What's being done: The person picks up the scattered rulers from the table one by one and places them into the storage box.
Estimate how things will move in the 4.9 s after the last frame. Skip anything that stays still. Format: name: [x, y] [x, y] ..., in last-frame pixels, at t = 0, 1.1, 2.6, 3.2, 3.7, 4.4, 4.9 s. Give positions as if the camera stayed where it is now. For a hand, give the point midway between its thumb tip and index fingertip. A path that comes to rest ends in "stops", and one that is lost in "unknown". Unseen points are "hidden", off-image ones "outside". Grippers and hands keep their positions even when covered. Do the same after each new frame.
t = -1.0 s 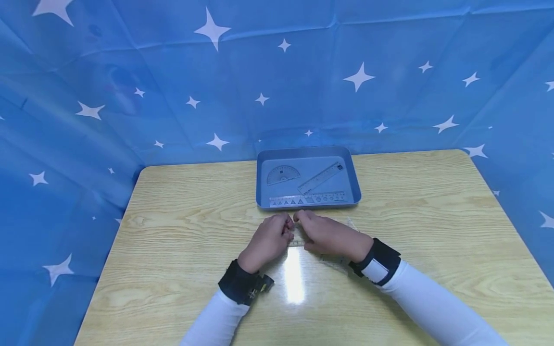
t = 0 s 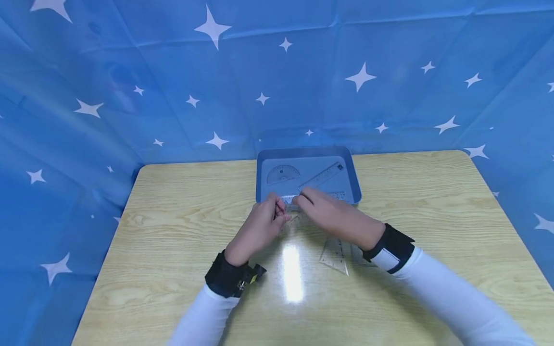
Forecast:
small clear set square: [290, 210] [287, 171] stops
clear triangular set square: [334, 255] [334, 255] [334, 255] [334, 255] [334, 254] [321, 251] [311, 245]
left hand: [286, 212] [283, 171] [281, 175] [280, 174] [281, 172] [250, 196] [256, 214]
right hand: [297, 206] [289, 170] [326, 195] [328, 232] [330, 245] [320, 241] [315, 238]

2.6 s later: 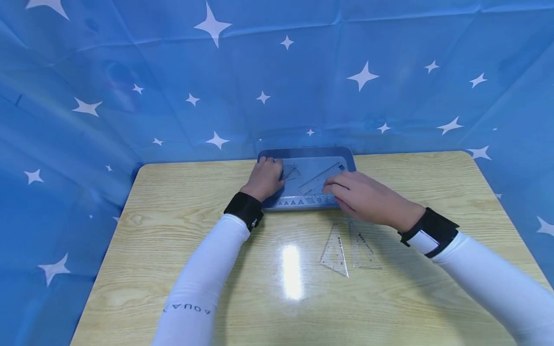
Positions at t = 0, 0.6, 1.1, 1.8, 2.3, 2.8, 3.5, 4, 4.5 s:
clear triangular set square: [335, 255] [335, 255] [335, 256] [322, 253] [312, 246] [306, 244] [303, 241] stops
left hand: [282, 175] [281, 174] [282, 172] [250, 196] [257, 215] [286, 233] [297, 245] stops
right hand: [327, 196] [329, 232] [331, 245] [321, 241] [316, 239] [312, 236] stops

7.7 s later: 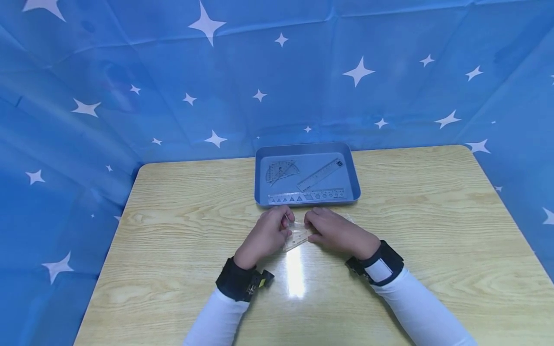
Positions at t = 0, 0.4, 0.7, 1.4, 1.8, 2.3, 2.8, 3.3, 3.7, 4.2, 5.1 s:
clear triangular set square: [296, 236] [293, 234] [289, 224] [291, 197] [290, 187] [289, 171] stops
left hand: [289, 226] [286, 223] [280, 215] [284, 198] [284, 188] [283, 173] [281, 168] stops
right hand: [307, 233] [306, 228] [303, 216] [299, 194] [299, 185] [297, 171] [300, 164] [309, 157] [316, 155] [325, 171] [346, 215]

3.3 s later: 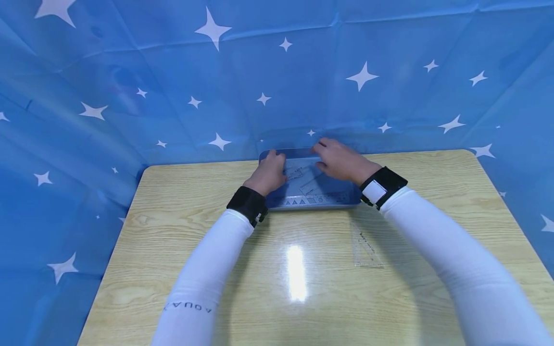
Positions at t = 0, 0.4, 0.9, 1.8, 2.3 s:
left hand: [285, 171] [286, 174] [285, 173] [284, 172] [298, 179]
right hand: [312, 160] [319, 159] [328, 174] [349, 218] [354, 228]

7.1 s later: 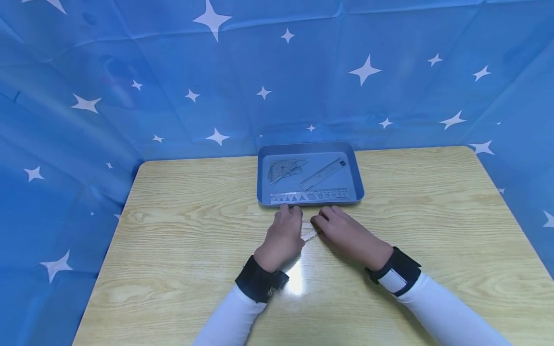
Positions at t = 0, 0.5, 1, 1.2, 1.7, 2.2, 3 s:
long clear triangular set square: [308, 231] [308, 232] [306, 233] [307, 230] [307, 202] [299, 183] [293, 168]
left hand: [300, 230] [299, 228] [299, 224] [301, 219] [304, 205] [295, 186] [288, 170]
right hand: [315, 225] [318, 226] [317, 227] [318, 224] [314, 201] [307, 184] [300, 168]

